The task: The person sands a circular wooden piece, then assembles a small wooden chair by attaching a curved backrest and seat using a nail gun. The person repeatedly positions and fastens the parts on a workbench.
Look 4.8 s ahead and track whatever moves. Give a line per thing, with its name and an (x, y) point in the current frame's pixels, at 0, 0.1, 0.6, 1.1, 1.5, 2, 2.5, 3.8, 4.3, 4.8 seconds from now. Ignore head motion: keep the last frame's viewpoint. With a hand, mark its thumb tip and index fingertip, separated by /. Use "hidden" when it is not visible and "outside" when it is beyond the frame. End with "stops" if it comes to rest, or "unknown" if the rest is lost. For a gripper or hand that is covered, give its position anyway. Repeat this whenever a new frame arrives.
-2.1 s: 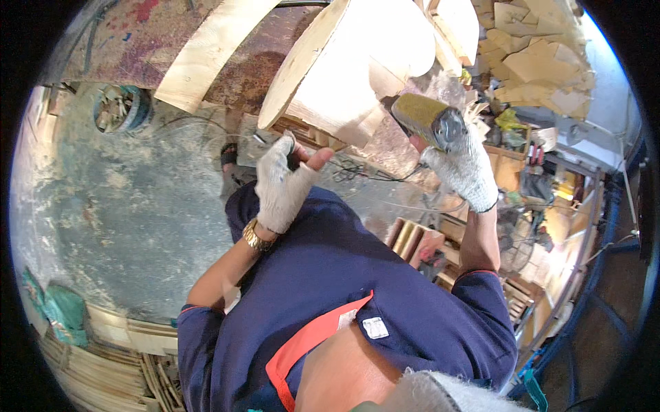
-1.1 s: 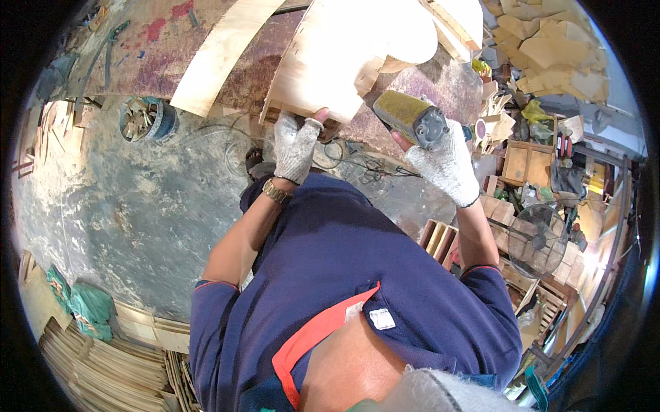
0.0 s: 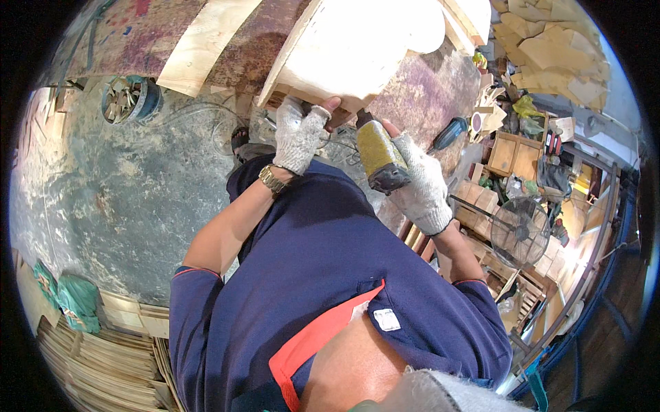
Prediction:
yellow pneumatic nail gun: (379, 152) (377, 153) (384, 90) (376, 63) (348, 91) (317, 124) (332, 135) (398, 118) (414, 118) (414, 118)
round slatted wooden drum frame: (332, 58) (333, 57) (325, 44) (327, 44) (320, 43) (338, 45) (339, 46) (333, 65) (349, 64) (331, 70)
long thin plywood strip: (211, 36) (211, 36) (211, 36) (211, 36) (211, 36) (211, 36) (211, 36) (211, 36) (211, 36) outside
left hand: (337, 101)/(326, 105) (338, 101)/(326, 103) (339, 99)/(335, 99) (342, 95)/(343, 103) (335, 93)/(343, 111) (339, 109)/(341, 101) (330, 118)/(323, 89) (341, 122)/(338, 94) (359, 106)/(345, 68) (205, 61)/(201, 47)
right hand: (380, 173)/(384, 121) (379, 173)/(381, 121) (363, 123)/(378, 88) (359, 90)/(371, 68) (347, 116)/(346, 62) (334, 142)/(324, 83) (342, 159)/(341, 95) (389, 132)/(400, 118) (384, 94)/(397, 81) (326, 87)/(347, 46)

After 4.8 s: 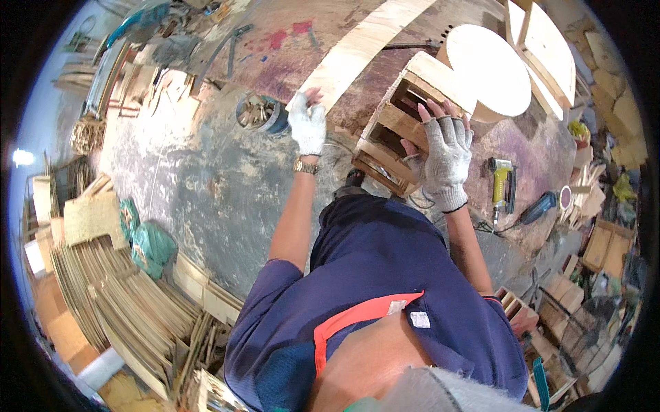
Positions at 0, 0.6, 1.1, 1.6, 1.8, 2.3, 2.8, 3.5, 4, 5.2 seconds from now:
round slatted wooden drum frame: (410, 124) (419, 117) (419, 125) (408, 131) (401, 138) (396, 147) (406, 133) (421, 120) (420, 124) (411, 136)
long thin plywood strip: (356, 46) (365, 53) (251, 88) (53, 231) (98, 262) (188, 271) (351, 206) (407, 155) (398, 169) (387, 181)
left hand: (321, 102)/(320, 90) (308, 120)/(306, 104) (125, 184)/(133, 158) (130, 378)/(123, 360) (140, 392)/(136, 383) (171, 283)/(171, 280) (347, 209)/(353, 201) (437, 131)/(439, 112) (422, 139)/(458, 115) (434, 178)/(450, 117)
right hand: (408, 138)/(421, 103) (425, 142)/(434, 123) (424, 139)/(432, 122) (426, 119)/(434, 106) (428, 118)/(439, 105) (421, 117)/(439, 112) (437, 137)/(446, 105) (423, 190)/(430, 196) (414, 194)/(396, 199) (428, 188)/(412, 190)

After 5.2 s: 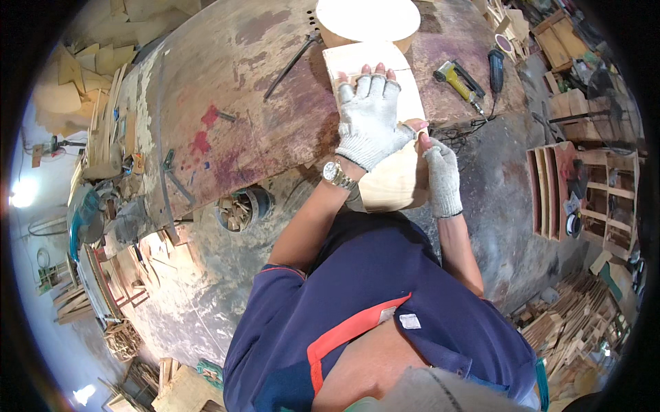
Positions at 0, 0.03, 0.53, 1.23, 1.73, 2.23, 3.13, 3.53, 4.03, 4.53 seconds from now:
round slatted wooden drum frame: (375, 111) (376, 111) (372, 104) (373, 102) (369, 102) (371, 86) (363, 91) (362, 89) (370, 85) (371, 90)
long thin plywood strip: (390, 160) (391, 162) (393, 162) (391, 164) (388, 157) (380, 110) (379, 111) (378, 109) (378, 113) (376, 116)
left hand: (421, 124)/(387, 70) (421, 123)/(387, 69) (424, 121)/(384, 69) (416, 115)/(381, 69) (417, 103)/(380, 59) (407, 62)/(375, 29) (402, 65)/(359, 29) (399, 64)/(359, 31) (396, 58)/(371, 37) (397, 53)/(375, 28)
right hand: (423, 135)/(414, 147) (422, 134)/(413, 146) (418, 134)/(406, 142) (408, 138)/(405, 151) (400, 148)/(419, 136) (356, 134)/(404, 88) (345, 132)/(389, 83) stops

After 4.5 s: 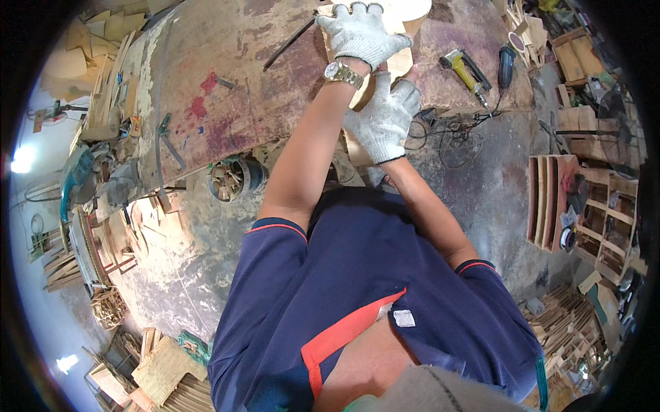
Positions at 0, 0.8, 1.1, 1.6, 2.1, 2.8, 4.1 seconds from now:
round slatted wooden drum frame: (368, 66) (367, 70) (365, 69) (369, 74) (366, 74) (365, 69) (357, 78)
long thin plywood strip: (371, 93) (366, 101) (361, 89) (361, 89) (361, 86) (362, 82) (363, 94)
left hand: (399, 32)/(380, 6) (393, 20)/outside (391, 11)/outside (395, 6)/outside (395, 6)/outside (392, 8)/outside (389, 39)/(355, 19)
right hand: (341, 107)/(383, 59) (339, 103)/(375, 46) (335, 104)/(372, 52) (339, 98)/(368, 48) (340, 105)/(382, 52) (340, 112)/(379, 56) (353, 140)/(391, 93)

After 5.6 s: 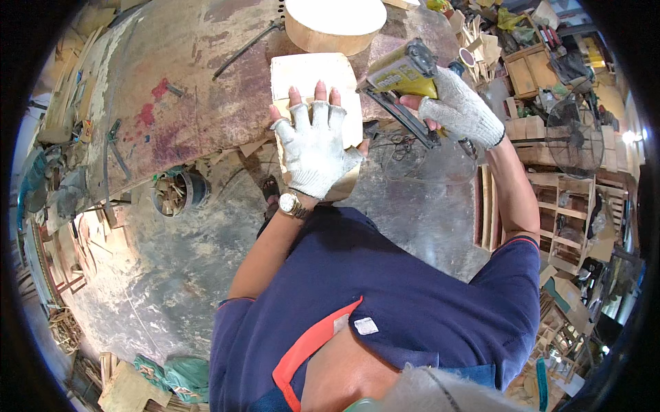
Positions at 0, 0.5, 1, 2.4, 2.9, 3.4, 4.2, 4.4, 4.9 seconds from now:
yellow pneumatic nail gun: (404, 82) (392, 82) (360, 71) (385, 66) (388, 40) (384, 44) (391, 65) (389, 53) (344, 16)
round slatted wooden drum frame: (317, 115) (319, 117) (318, 117) (311, 108) (309, 100) (309, 99) (312, 101) (313, 102) (305, 97)
long thin plywood strip: (326, 144) (327, 144) (332, 143) (321, 136) (321, 133) (321, 133) (324, 137) (325, 137) (331, 116)
left hand: (364, 142)/(335, 92) (363, 143)/(334, 90) (321, 123)/(289, 113) (304, 79)/(264, 63) (331, 80)/(314, 54) (329, 80)/(316, 51) (330, 80)/(315, 45) (334, 81)/(316, 42) (350, 102)/(343, 80)
right hand: (407, 103)/(402, 87) (394, 106)/(389, 78) (368, 102)/(364, 77) (387, 84)/(382, 66) (388, 55)/(380, 48) (389, 59)/(386, 57) (395, 87)/(388, 61) (390, 79)/(387, 57) (346, 35)/(337, 19)

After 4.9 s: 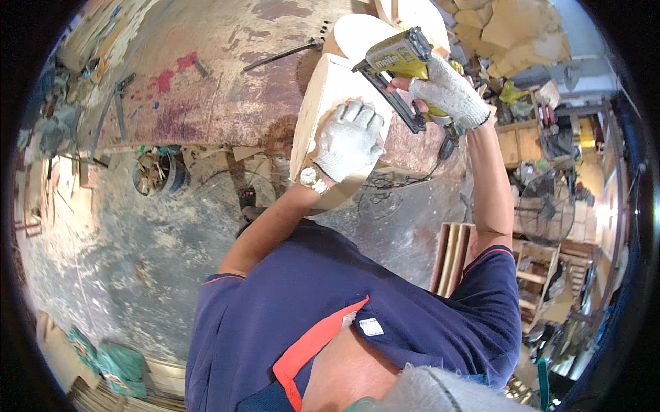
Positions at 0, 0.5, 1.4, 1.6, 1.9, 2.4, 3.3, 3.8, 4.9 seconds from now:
yellow pneumatic nail gun: (400, 65) (376, 49) (380, 73) (383, 78) (407, 88) (425, 108) (412, 163) (424, 80) (412, 97)
round slatted wooden drum frame: (335, 122) (328, 118) (327, 118) (328, 117) (332, 116) (344, 122) (334, 107) (335, 113) (333, 115)
long thin plywood strip: (353, 146) (362, 125) (358, 133) (356, 135) (357, 132) (350, 144) (336, 142) (335, 147) (334, 148)
left hand: (373, 139)/(373, 118) (379, 144)/(382, 116) (387, 151)/(386, 134) (385, 152)/(383, 140) (381, 143)/(379, 137) (372, 129)/(364, 130) (363, 96)/(368, 74) (366, 96)/(369, 74) (364, 104)/(370, 75)
right hand: (398, 82)/(393, 65) (379, 64)/(374, 50) (377, 97)/(377, 80) (386, 99)/(382, 80) (408, 109)/(405, 84) (425, 127)/(420, 115) (405, 165)/(404, 158) (420, 87)/(415, 82) (409, 107)/(410, 92)

